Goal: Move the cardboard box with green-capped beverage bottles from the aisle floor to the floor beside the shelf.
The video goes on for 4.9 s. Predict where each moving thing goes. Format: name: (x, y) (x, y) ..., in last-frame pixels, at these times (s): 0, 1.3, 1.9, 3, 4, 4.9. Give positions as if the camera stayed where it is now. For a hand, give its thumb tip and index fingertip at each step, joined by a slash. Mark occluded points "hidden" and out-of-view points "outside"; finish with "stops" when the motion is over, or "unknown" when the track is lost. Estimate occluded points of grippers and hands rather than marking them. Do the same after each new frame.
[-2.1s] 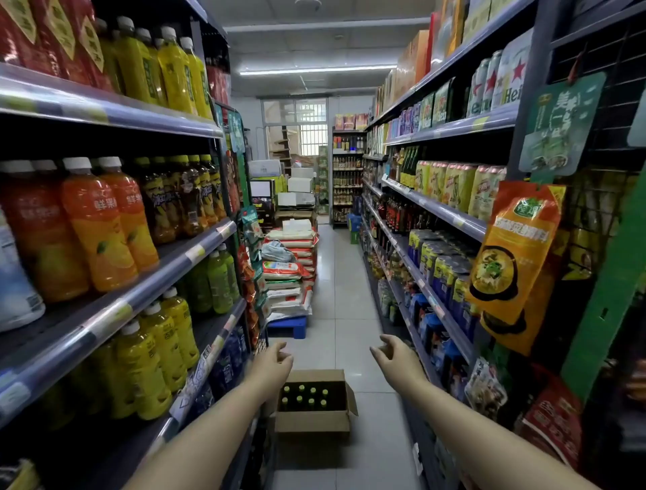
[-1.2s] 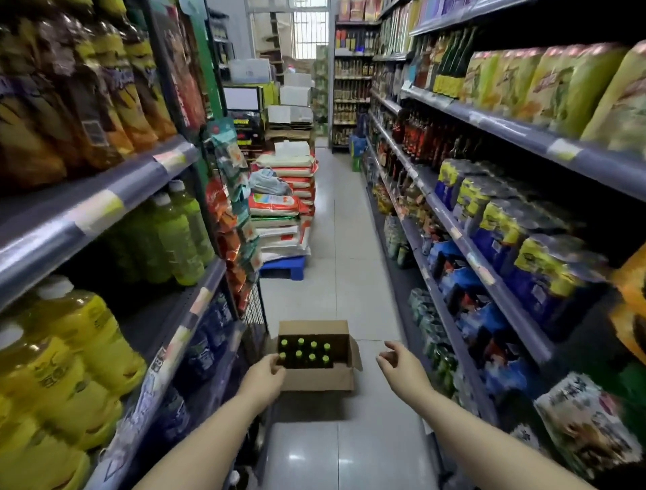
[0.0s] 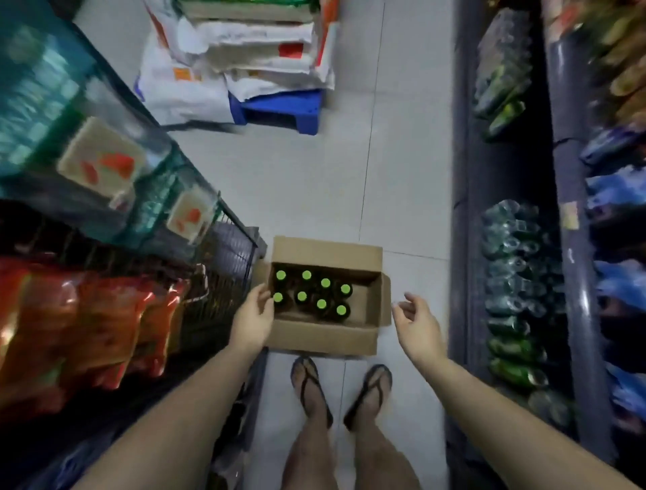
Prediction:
open cardboard box: (323, 297) (323, 293) (351, 305) (434, 226) outside hidden
green-capped green tea bottle: (340, 312) (340, 312) (365, 320) (494, 247) outside hidden
green-capped green tea bottle: (343, 292) (343, 292) (366, 294) (465, 177) outside hidden
green-capped green tea bottle: (321, 306) (321, 306) (345, 302) (430, 239) outside hidden
green-capped green tea bottle: (324, 286) (324, 286) (348, 281) (388, 175) outside hidden
green-capped green tea bottle: (302, 299) (302, 299) (322, 300) (366, 286) outside hidden
green-capped green tea bottle: (306, 278) (306, 278) (325, 279) (327, 220) outside hidden
left hand: (271, 300)/(264, 287) (274, 290)/(271, 267) (287, 295)/(288, 270) (246, 354)/(184, 286) unknown
right hand: (396, 304)/(404, 295) (377, 292)/(385, 277) (414, 298)/(415, 283) (567, 75)/(543, 56) outside unknown

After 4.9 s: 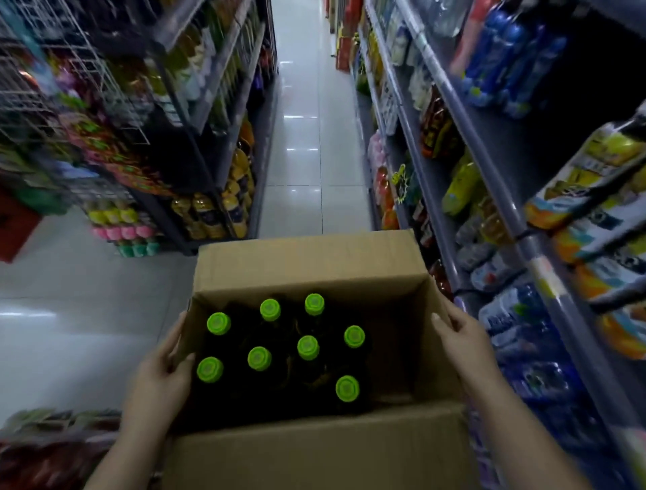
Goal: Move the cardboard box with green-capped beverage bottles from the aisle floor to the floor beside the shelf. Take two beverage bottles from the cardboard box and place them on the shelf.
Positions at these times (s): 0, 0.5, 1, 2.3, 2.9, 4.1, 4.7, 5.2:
open cardboard box: (318, 359) (305, 203) (314, 128) (320, 186) stops
green-capped green tea bottle: (347, 389) (328, 231) (330, 154) (327, 201) (328, 206) (328, 200) (335, 97) outside
green-capped green tea bottle: (352, 341) (334, 207) (334, 140) (330, 194) (331, 197) (335, 191) (351, 102) outside
green-capped green tea bottle: (310, 357) (302, 207) (310, 134) (318, 191) (316, 201) (316, 201) hidden hidden
green-capped green tea bottle: (315, 312) (308, 187) (314, 125) (321, 186) (320, 196) (320, 196) hidden hidden
green-capped green tea bottle: (261, 365) (269, 211) (285, 138) (306, 192) (305, 200) (305, 200) hidden hidden
green-capped green tea bottle: (272, 318) (278, 186) (290, 123) (309, 184) (309, 193) (309, 193) hidden hidden
left hand: (197, 355)/(192, 310) (226, 197)/(222, 171) (253, 128)/(250, 107) (289, 185)/(288, 175) (290, 191)/(288, 183) (332, 202)/(331, 198) (340, 101)/(341, 97) outside
right hand: (433, 313)/(434, 289) (393, 183)/(396, 172) (377, 119)/(381, 113) (352, 187)/(355, 183) (350, 193)/(354, 191) (332, 192)/(332, 186) (354, 97)/(356, 97) outside

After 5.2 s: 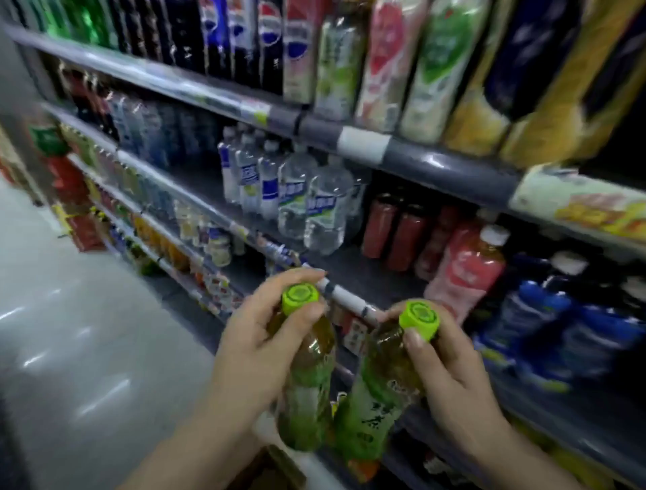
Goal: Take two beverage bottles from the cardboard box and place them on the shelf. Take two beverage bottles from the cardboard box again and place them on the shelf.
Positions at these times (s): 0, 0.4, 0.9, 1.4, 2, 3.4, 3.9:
green-capped green tea bottle: (305, 369) (607, 396) outside outside outside outside outside
green-capped green tea bottle: (384, 384) outside outside outside outside outside outside
left hand: (333, 303)/(332, 282) (640, 312)/(643, 290) outside outside outside outside/(645, 328) (540, 429)/(542, 404)
right hand: (407, 327)/(385, 317) outside outside outside outside outside outside/(626, 397)

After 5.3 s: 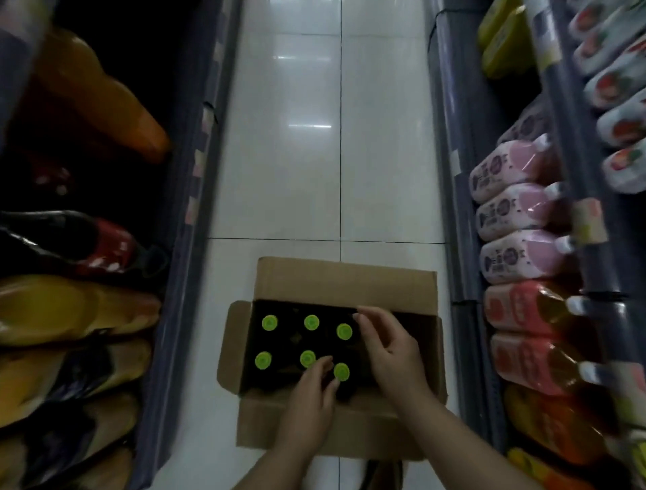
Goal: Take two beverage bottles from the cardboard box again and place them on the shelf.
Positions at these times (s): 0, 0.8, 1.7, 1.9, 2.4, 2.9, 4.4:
left hand: (338, 377)/(334, 354) (343, 386)/(352, 356) unknown
right hand: (359, 321)/(352, 310) (345, 343)/(347, 321) unknown

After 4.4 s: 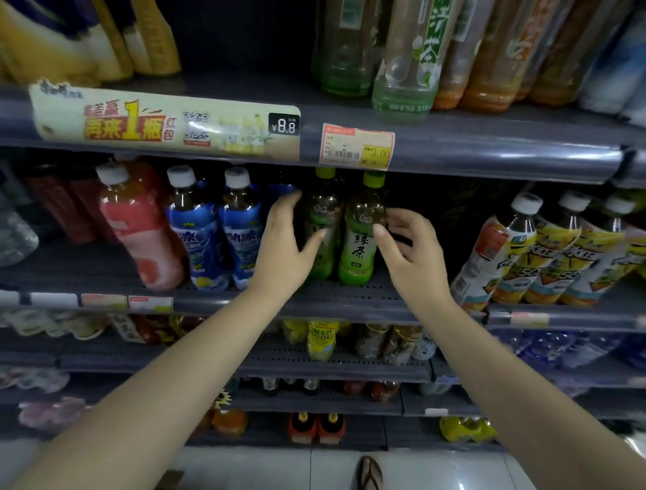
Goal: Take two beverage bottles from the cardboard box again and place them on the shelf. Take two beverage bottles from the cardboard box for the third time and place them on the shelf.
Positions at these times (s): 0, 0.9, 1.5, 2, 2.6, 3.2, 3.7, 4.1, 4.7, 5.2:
green-capped green tea bottle: (362, 229) hidden hidden hidden hidden hidden hidden hidden (395, 205) (395, 205)
green-capped green tea bottle: outside outside outside outside outside outside outside outside (319, 280) (436, 236)
green-capped green tea bottle: outside outside outside outside outside outside outside outside (381, 284) (471, 244)
left hand: (324, 229)/(300, 190) outside outside outside outside outside outside outside (336, 210)/(342, 192) (452, 204)/(450, 185)
right hand: (377, 227)/(384, 211) outside outside outside outside outside outside outside (365, 220)/(374, 221) (473, 196)/(468, 192)

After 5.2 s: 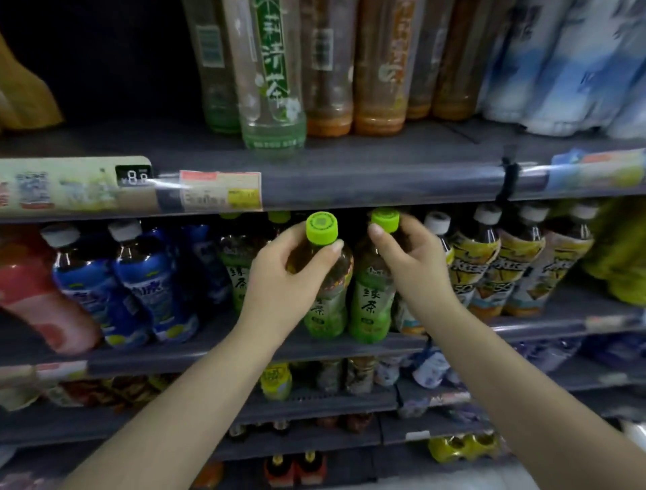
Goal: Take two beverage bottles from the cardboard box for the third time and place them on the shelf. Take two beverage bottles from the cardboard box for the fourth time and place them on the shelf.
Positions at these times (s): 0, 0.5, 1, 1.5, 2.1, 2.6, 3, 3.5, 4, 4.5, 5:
green-capped green tea bottle: (325, 276) (327, 270) (328, 275) (327, 274) (327, 275) (331, 268) (332, 259) (330, 245) (330, 243) (335, 262) (335, 262)
green-capped green tea bottle: (376, 276) (374, 269) (373, 271) (372, 271) (373, 270) (376, 267) (375, 258) (371, 247) (370, 245) (363, 252) hidden
left hand: (338, 240)/(336, 218) (340, 231)/(335, 218) (347, 238)/(332, 232) (349, 245)/(312, 206) (325, 319)/(296, 288) (330, 306)/(309, 286) (330, 299)/(310, 273) (330, 285)/(310, 264) (330, 283)/(311, 260) (294, 337)/(289, 313) outside
right hand: (368, 226)/(366, 221) (363, 223)/(368, 216) (360, 224)/(371, 220) (366, 226)/(374, 213) (374, 299)/(391, 276) (359, 306)/(386, 287) (365, 297)/(392, 271) (364, 286)/(386, 263) (364, 281)/(386, 259) (334, 312)/(342, 290) outside

